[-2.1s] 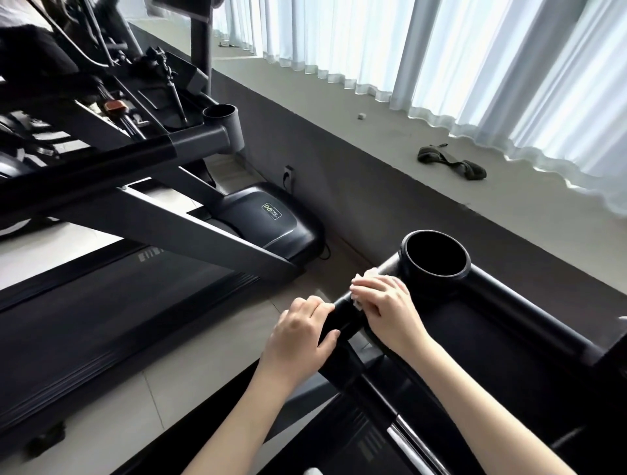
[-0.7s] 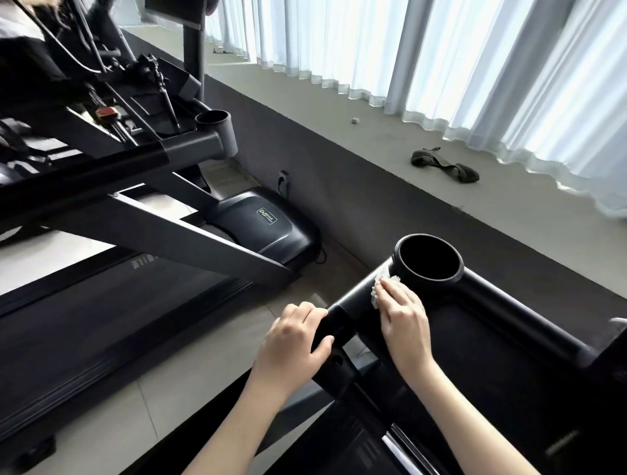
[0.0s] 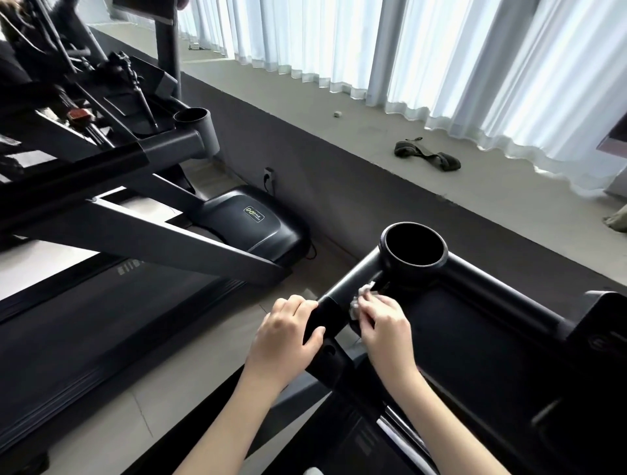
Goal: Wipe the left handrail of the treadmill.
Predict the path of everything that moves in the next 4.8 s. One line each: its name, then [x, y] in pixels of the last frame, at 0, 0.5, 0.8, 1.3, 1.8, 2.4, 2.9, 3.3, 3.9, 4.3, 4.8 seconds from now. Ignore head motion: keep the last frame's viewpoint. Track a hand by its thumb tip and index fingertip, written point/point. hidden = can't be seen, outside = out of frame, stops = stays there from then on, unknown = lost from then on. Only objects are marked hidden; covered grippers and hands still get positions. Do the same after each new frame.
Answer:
crumpled white wipe: [361, 299] [365, 294] [354, 305] [340, 323] [335, 331] [315, 341] [285, 373] [276, 383] [284, 381] [295, 377] [302, 380]
left hand: [321, 327]/[314, 311] [320, 330]/[315, 310] [323, 325]/[313, 306] [300, 338]/[294, 309] [300, 338]/[295, 310] [276, 346]/[273, 325] [260, 362]/[263, 340] [255, 372]/[257, 343] [250, 379]/[253, 349] [253, 375]/[252, 347] [252, 380]/[248, 356]
right hand: [359, 315]/[360, 300] [363, 308]/[364, 304] [350, 318]/[353, 311] [340, 335]/[336, 325] [339, 326]/[335, 324] [311, 351]/[308, 337] [279, 381]/[278, 369] [276, 379]/[272, 376] [287, 379]/[284, 377] [301, 373]/[296, 377] [302, 373]/[298, 378]

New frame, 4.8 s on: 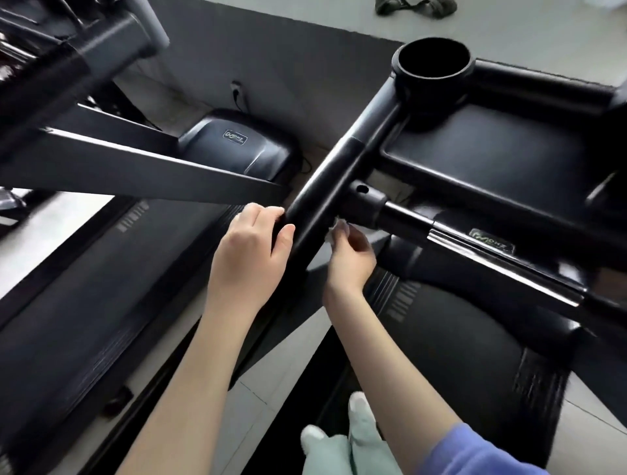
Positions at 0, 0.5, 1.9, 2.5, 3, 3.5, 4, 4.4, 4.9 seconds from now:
crumpled white wipe: [339, 227] [335, 230] [324, 231] [316, 232] [301, 259] [312, 256] [291, 281] [289, 272] [272, 263]
left hand: [289, 223]/[277, 215] [286, 231]/[277, 204] [255, 266]/[240, 249] [251, 266]/[241, 247] [252, 263]/[240, 242] [240, 313]/[207, 289] [242, 317]/[204, 288] [219, 343]/[177, 330] [219, 343]/[181, 330]
right hand: [337, 222]/[335, 225] [334, 229]/[334, 238] [324, 231]/[327, 228] [315, 237]/[316, 227] [302, 265]/[301, 257] [311, 257]/[307, 256] [291, 287]/[287, 280] [292, 275]/[295, 262] [276, 259]/[267, 256]

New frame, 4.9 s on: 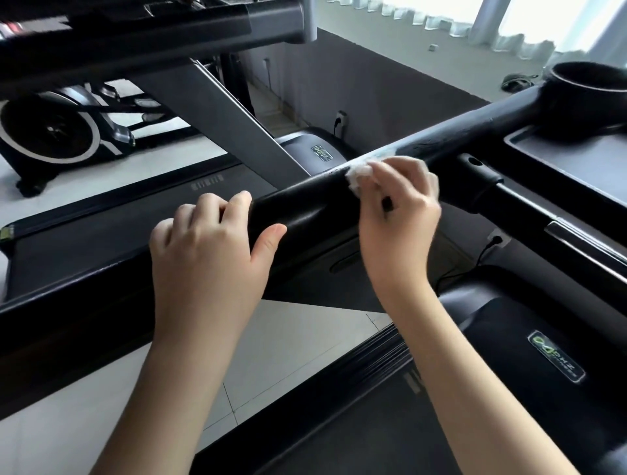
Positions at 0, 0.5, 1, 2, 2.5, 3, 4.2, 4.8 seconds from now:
crumpled white wipe: [360, 175] [366, 202] [367, 223] [327, 169] [302, 205] [342, 236] [250, 217] [237, 251]
left hand: [273, 222]/[238, 203] [274, 222]/[239, 202] [275, 220]/[240, 203] [255, 235]/[220, 208] [227, 246]/[194, 230] [226, 246]/[192, 228] [164, 260]/[138, 250] [155, 260]/[134, 253]
right hand: [367, 172]/[358, 166] [368, 206]/[364, 209] [365, 226]/[359, 229] [335, 161]/[327, 166] [321, 211]/[309, 197] [345, 243]/[340, 244] [272, 207]/[255, 206] [263, 255]/[242, 241]

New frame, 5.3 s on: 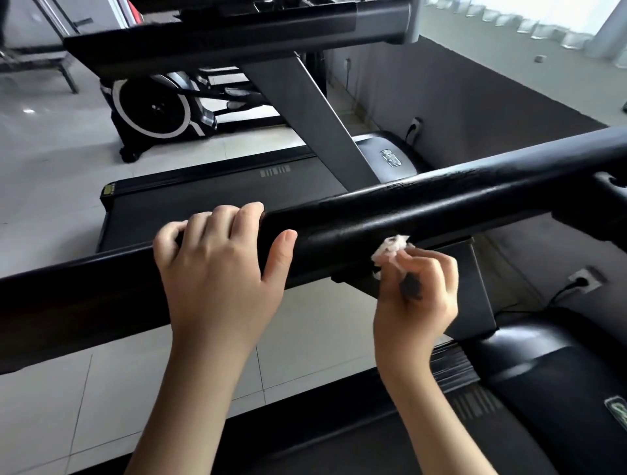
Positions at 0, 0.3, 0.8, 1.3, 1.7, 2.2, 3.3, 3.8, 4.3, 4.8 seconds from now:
crumpled white wipe: [391, 251] [381, 256] [341, 234] [327, 224] [325, 241] [321, 273] [281, 229] [260, 257] [263, 288] [253, 271]
left hand: [281, 223]/[254, 214] [280, 222]/[253, 215] [280, 223]/[248, 218] [225, 249]/[193, 219] [212, 253]/[184, 228] [209, 252]/[179, 224] [195, 258]/[163, 218] [161, 267]/[132, 239] stops
right hand: [395, 259]/[394, 258] [377, 263]/[378, 265] [353, 239]/[348, 227] [338, 194]/[327, 193] [342, 220]/[333, 203] [333, 266]/[328, 264] [289, 193]/[279, 198] [275, 253]/[266, 238] [270, 284]/[272, 273] [262, 263]/[258, 259]

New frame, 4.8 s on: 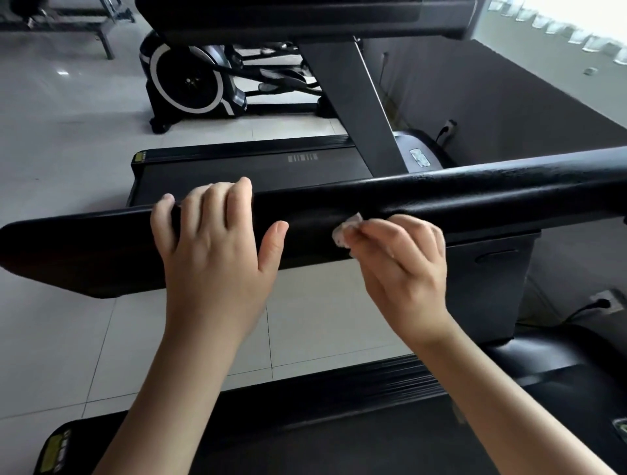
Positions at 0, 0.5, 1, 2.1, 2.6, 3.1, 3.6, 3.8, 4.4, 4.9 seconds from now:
crumpled white wipe: [347, 231] [290, 191] [300, 216] [281, 258] [260, 204] [253, 224] [238, 230] [263, 229] [266, 221] [269, 237]
left hand: [272, 215]/[234, 189] [272, 218]/[236, 189] [217, 230]/[187, 195] [217, 228]/[185, 192] [217, 231]/[186, 192] [188, 233]/[153, 197] stops
right hand: [358, 224]/[352, 221] [298, 174]/[292, 185] [328, 204]/[307, 192] [287, 250]/[287, 246] [268, 183]/[263, 193] [271, 216]/[251, 194] [239, 217]/[245, 190] [287, 204]/[264, 200] [292, 231]/[273, 211] [272, 242]/[274, 233]

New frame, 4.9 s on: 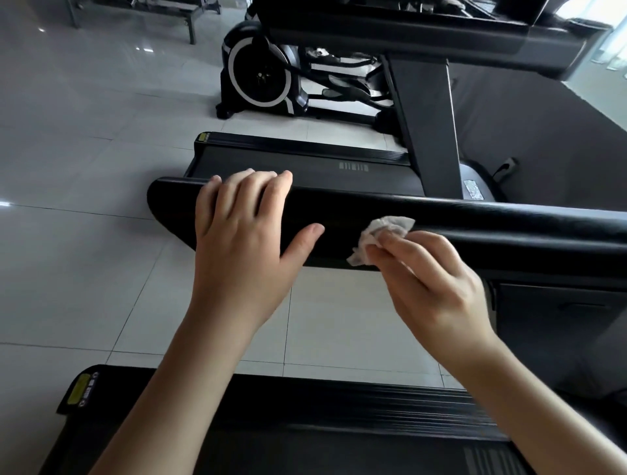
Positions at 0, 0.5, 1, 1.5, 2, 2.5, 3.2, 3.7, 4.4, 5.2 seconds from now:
crumpled white wipe: [379, 238] [342, 260] [328, 221] [307, 213] [275, 211] [294, 229] [304, 249] [285, 210] [297, 204] [291, 217]
left hand: [312, 216]/[276, 175] [310, 215]/[276, 176] [278, 219]/[252, 174] [258, 219]/[243, 169] [249, 219]/[237, 174] [241, 218]/[235, 174] [237, 218]/[202, 170] [238, 220]/[201, 170] [239, 217]/[203, 169] [232, 219]/[203, 169]
right hand: [385, 243]/[381, 235] [348, 263]/[347, 261] [351, 212]/[341, 209] [346, 209]/[314, 169] [297, 210]/[300, 190] [315, 232]/[306, 201] [316, 259]/[298, 245] [316, 186]/[290, 206] [295, 189]/[298, 203] [269, 231]/[269, 233]

